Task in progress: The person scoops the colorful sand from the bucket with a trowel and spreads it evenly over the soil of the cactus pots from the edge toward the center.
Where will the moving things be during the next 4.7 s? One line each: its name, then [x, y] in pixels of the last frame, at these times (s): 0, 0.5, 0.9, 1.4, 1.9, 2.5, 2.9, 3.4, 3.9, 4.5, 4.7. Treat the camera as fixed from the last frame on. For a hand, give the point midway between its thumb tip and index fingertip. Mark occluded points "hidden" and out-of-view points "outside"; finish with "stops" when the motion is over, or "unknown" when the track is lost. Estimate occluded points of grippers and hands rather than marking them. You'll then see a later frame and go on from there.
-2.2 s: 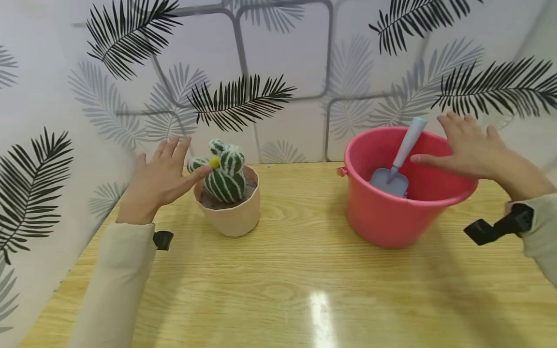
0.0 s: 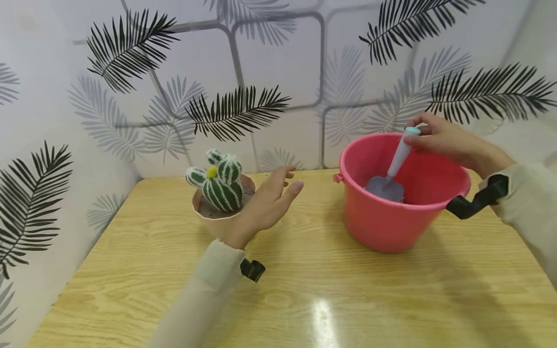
left hand: [299, 174] [323, 159] [340, 163] [353, 168] stops
right hand: [393, 138] [386, 142] [387, 140] [385, 139] [388, 137] [389, 136] [388, 137] [391, 132] [385, 143] stops

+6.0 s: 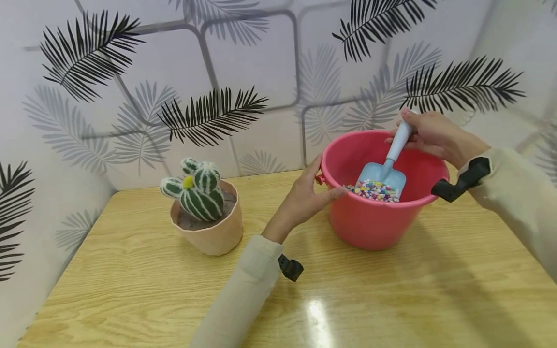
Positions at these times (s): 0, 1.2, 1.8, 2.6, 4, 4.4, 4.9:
light blue plastic trowel: [390, 161] [391, 142] [386, 139] [364, 139] [332, 143] [319, 146] [303, 150]
left hand: [335, 169] [331, 173] [330, 177] [303, 191] [223, 213] [200, 216] [183, 212]
right hand: [386, 120] [396, 102] [391, 99] [370, 99] [338, 106] [326, 109] [312, 113]

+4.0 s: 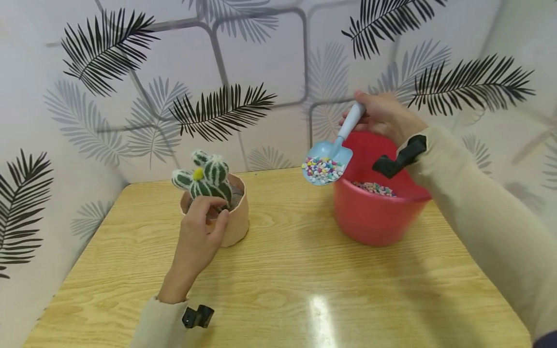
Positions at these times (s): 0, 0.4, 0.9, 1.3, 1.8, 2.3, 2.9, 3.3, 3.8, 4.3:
light blue plastic trowel: [339, 139] [326, 142] [311, 146] [301, 147] [291, 152] [281, 156] [277, 159] [274, 160] [270, 160] [269, 162]
cactus in a peach pot: [214, 205] [214, 205] [214, 205] [214, 205] [216, 208] [224, 219] stops
left hand: [232, 206] [209, 208] [193, 205] [190, 189] [200, 190] [207, 196] [206, 197] [206, 198] [208, 198] [216, 213]
right hand: [346, 103] [334, 106] [320, 109] [313, 111] [303, 115] [295, 118] [291, 120] [288, 121] [284, 121] [281, 123]

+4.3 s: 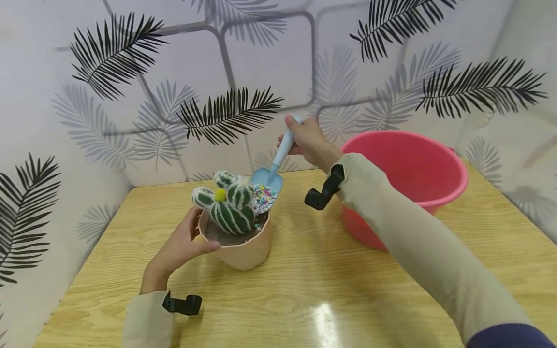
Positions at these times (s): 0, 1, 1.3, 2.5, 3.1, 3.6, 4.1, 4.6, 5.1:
light blue plastic trowel: [276, 165] [278, 166] [278, 166] [279, 163] [281, 162] [291, 156] [310, 147] [336, 135] [356, 125]
left hand: [223, 216] [225, 220] [224, 220] [225, 219] [226, 219] [226, 219] [226, 220] [222, 224] [216, 229]
right hand: [288, 126] [288, 126] [289, 124] [284, 126] [288, 123] [299, 114] [320, 106] [348, 94] [373, 81]

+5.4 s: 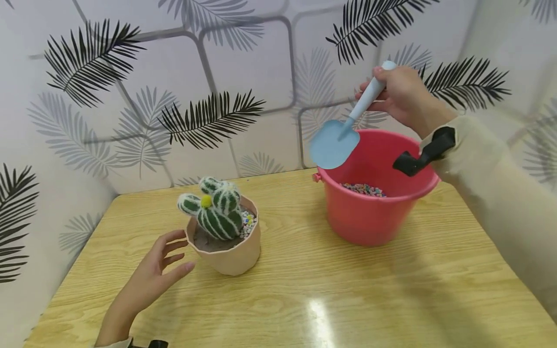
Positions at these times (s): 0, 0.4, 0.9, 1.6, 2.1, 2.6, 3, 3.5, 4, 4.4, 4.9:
light blue plastic trowel: [350, 120] [368, 123] [380, 134] [387, 145] [380, 145] [373, 150] [373, 156] [369, 163] [369, 166] [368, 170] [373, 169]
left hand: [199, 240] [204, 256] [223, 273] [274, 260] [300, 223] [314, 197] [324, 190] [331, 181] [337, 175] stops
right hand: [365, 78] [383, 79] [385, 93] [389, 106] [381, 111] [371, 119] [367, 131] [364, 134] [360, 140] [359, 145] [363, 139]

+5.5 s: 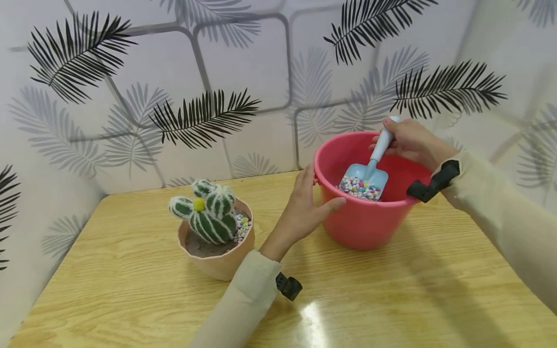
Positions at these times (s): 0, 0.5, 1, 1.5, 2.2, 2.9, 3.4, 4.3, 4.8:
light blue plastic trowel: [373, 161] [379, 150] [377, 149] [374, 147] [363, 143] [364, 136] [350, 133] [316, 142] [300, 149]
left hand: [332, 178] [328, 180] [326, 182] [318, 184] [303, 194] [284, 207] [272, 220] [241, 241] [216, 235]
right hand: [370, 128] [381, 114] [379, 116] [376, 113] [366, 107] [370, 100] [357, 96] [325, 106] [311, 114]

